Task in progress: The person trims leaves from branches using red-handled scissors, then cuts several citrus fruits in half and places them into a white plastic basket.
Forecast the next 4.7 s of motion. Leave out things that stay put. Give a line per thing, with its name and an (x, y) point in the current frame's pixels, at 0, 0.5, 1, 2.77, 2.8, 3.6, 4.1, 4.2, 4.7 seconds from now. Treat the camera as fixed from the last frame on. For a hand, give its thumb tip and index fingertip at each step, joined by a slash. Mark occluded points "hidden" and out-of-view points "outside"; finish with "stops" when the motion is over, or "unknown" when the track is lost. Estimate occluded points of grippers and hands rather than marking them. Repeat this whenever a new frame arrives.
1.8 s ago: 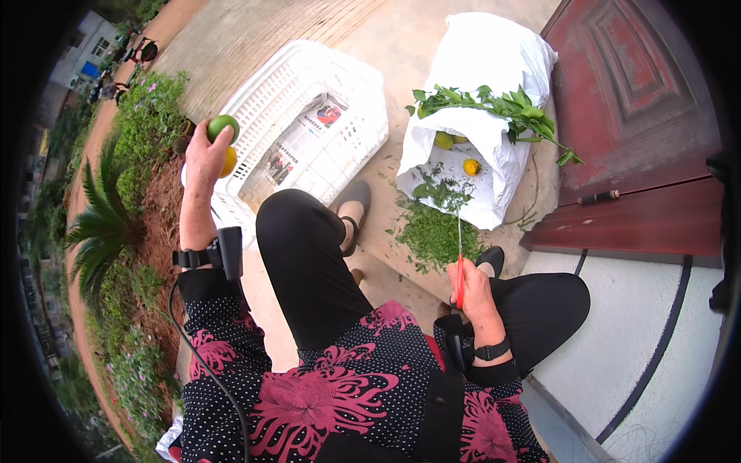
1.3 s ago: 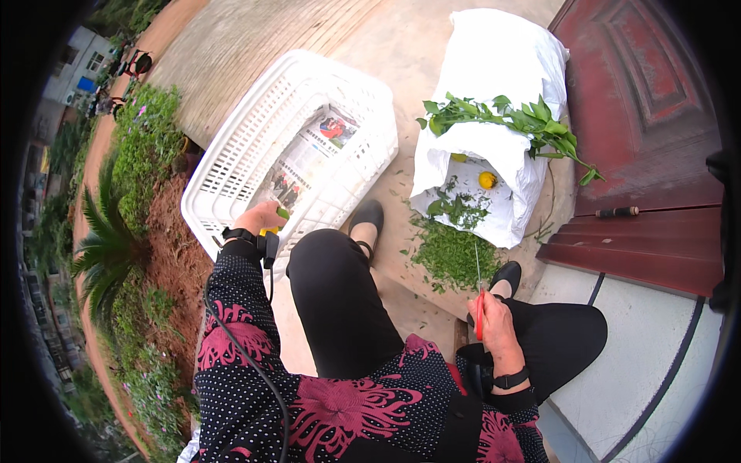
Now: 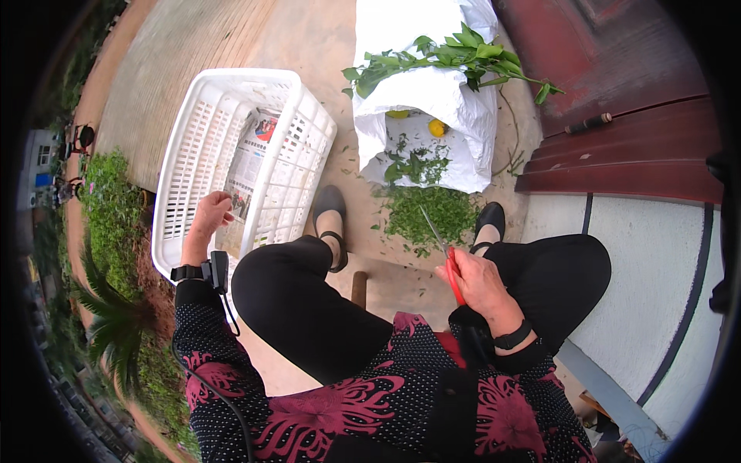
red-handled scissors: (448, 252) (462, 262) (472, 256) (458, 258) (457, 258) (450, 266) (453, 269) (453, 268) (459, 257)
left hand: (231, 200)/(235, 201) (361, 179)/(367, 172) (401, 129)/(402, 117) (407, 156)/(405, 139) (409, 156)/(407, 139) (428, 196)/(431, 171) (384, 182)/(381, 154) (381, 181)/(380, 155) (397, 174)/(377, 162)
right hand: (436, 270)/(455, 265) (452, 276)/(472, 268) (463, 268)/(482, 261) (457, 274)/(474, 259) (457, 275)/(474, 259) (450, 282)/(466, 267) (454, 283)/(468, 270) (454, 284)/(467, 269) (453, 271)/(473, 259)

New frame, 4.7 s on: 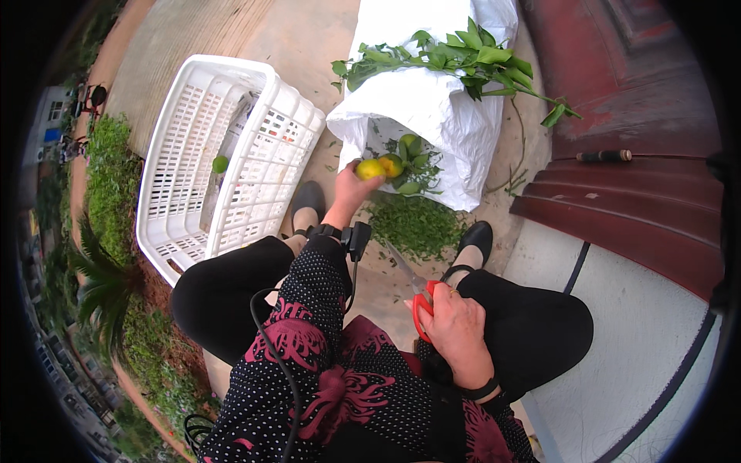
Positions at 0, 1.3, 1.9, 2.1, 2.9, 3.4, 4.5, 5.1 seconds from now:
red-handled scissors: (420, 288) (440, 330) (444, 336) (445, 335) (446, 316) (443, 316) (428, 297) (425, 296)
yellow-green citrus fruit: (370, 171) (382, 326) (377, 339) (376, 345) (398, 324) (399, 326) (400, 306) (399, 305)
left hand: (381, 179)/(364, 162) (344, 276)/(423, 305) (334, 288)/(420, 314) (327, 312)/(421, 311) (421, 348)/(398, 290) (420, 355)/(403, 289) (383, 282)/(395, 268) (382, 277)/(397, 271)
right hand: (411, 303)/(435, 293) (401, 359)/(426, 329) (402, 361)/(422, 328) (409, 358)/(422, 327) (429, 326)/(410, 313) (420, 327)/(404, 315) (418, 305)/(401, 295) (413, 305)/(402, 304)

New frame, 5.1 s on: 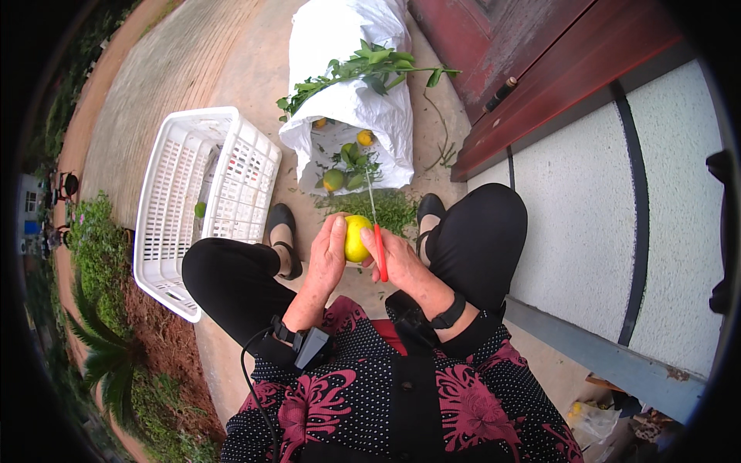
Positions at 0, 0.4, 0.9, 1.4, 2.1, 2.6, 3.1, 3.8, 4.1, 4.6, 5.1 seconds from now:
red-handled scissors: (376, 227) (376, 227) (364, 234) (371, 229) (363, 218) (362, 211) (359, 214) (349, 227) (349, 235) (372, 228) (394, 212)
yellow-green citrus fruit: (357, 238) (357, 240) (240, 232) (175, 248) (203, 239) (218, 229) (220, 232) stops
left hand: (337, 218)/(351, 221) (341, 219)/(352, 219) (224, 225)/(236, 207) (192, 238)/(173, 242) (218, 251)/(208, 246) (228, 249)/(224, 240) (231, 253)/(233, 241) (199, 237)/(202, 226) (196, 200)/(193, 201) (339, 168)/(345, 156) (345, 141)/(343, 134)
right hand: (365, 228)/(364, 248) (364, 228)/(365, 247) (355, 245)/(361, 258) (361, 239)/(362, 249) (353, 228)/(359, 241) (351, 222)/(356, 232) (345, 225)/(355, 230) (335, 245)/(352, 239) (339, 255)/(357, 243) (361, 246)/(379, 232) (377, 221)/(395, 216)

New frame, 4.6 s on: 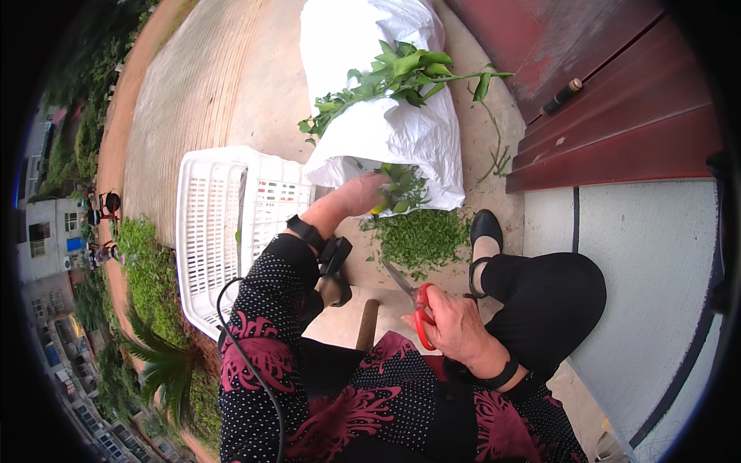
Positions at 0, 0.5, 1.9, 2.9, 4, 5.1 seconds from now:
red-handled scissors: (416, 296) (441, 274) (430, 283) (411, 303) (432, 284) (467, 279)
orange-yellow citrus fruit: hidden hidden hidden (401, 198) (409, 222) (423, 287)
left hand: (379, 197)/(385, 179) (385, 151)/(381, 143) (378, 158)/(374, 149) (393, 211)/(406, 185) (421, 239)/(398, 210) (441, 311)/(404, 263)
right hand: (404, 318)/(424, 299) (421, 291)/(442, 277) (415, 299)/(437, 281) (402, 321)/(420, 301) (415, 300)/(428, 297) (445, 295)/(445, 271)

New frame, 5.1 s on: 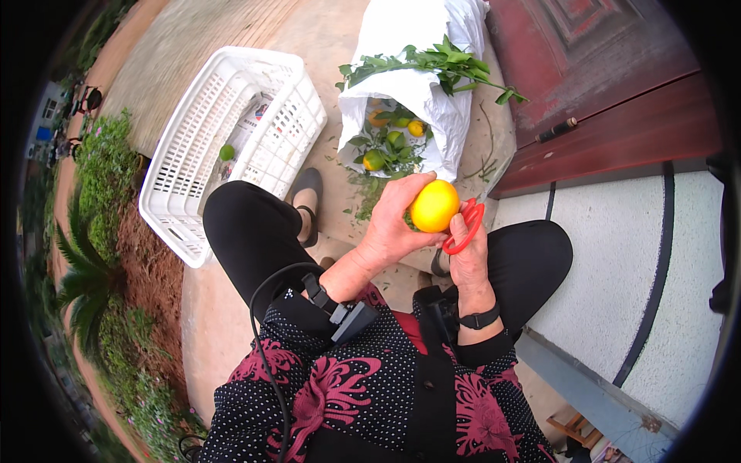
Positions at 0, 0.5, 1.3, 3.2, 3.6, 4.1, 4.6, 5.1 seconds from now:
red-handled scissors: (472, 208) (469, 210) (475, 215) (478, 223) (476, 228) (478, 221) (490, 222) (496, 221)
orange-yellow citrus fruit: (434, 206) (437, 210) (431, 224) (412, 204) (413, 210) (409, 217) (415, 225) (421, 227)
left hand: (440, 237)/(430, 174) (433, 236)/(436, 176) (407, 216)/(415, 172) (407, 226)/(417, 167) (415, 222)/(421, 175) (394, 183)/(419, 187) (395, 179)/(429, 193) (400, 180)/(431, 194)
right hand: (455, 213)/(451, 203) (453, 217)/(450, 198) (449, 249)/(437, 200) (421, 243)/(447, 193) (425, 242)/(444, 197) (434, 234)/(439, 206) (446, 228)/(453, 209) (452, 229)/(459, 213)

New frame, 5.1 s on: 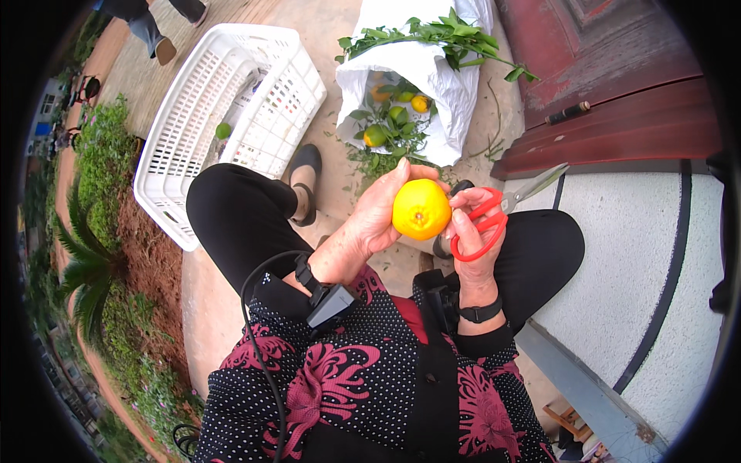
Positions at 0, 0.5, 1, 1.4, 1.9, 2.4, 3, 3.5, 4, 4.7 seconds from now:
red-handled scissors: (504, 206) (505, 204) (499, 191) (493, 187) (498, 188) (476, 187) (489, 185) (476, 190) (466, 190) (438, 178)
orange-yellow citrus fruit: (421, 210) (423, 209) (427, 205) (429, 208) (439, 200) (434, 204) (451, 200) (340, 157) (195, 163) (273, 314)
left hand: (400, 158)/(433, 174) (404, 158)/(436, 172) (409, 163)/(437, 178) (422, 175)/(440, 188) (422, 170)/(446, 184) (410, 162)/(444, 197) (453, 218)/(450, 184) (350, 186)/(320, 133) (206, 170)/(184, 167) (257, 331)/(299, 285)
right hand: (455, 212)/(463, 196) (459, 212)/(466, 194) (460, 200)/(463, 186) (457, 196)/(464, 185) (473, 189)/(470, 183) (469, 189)/(450, 187) (491, 186)/(463, 189) (474, 191)/(445, 193) (459, 193)/(438, 197) (428, 185)/(415, 187)

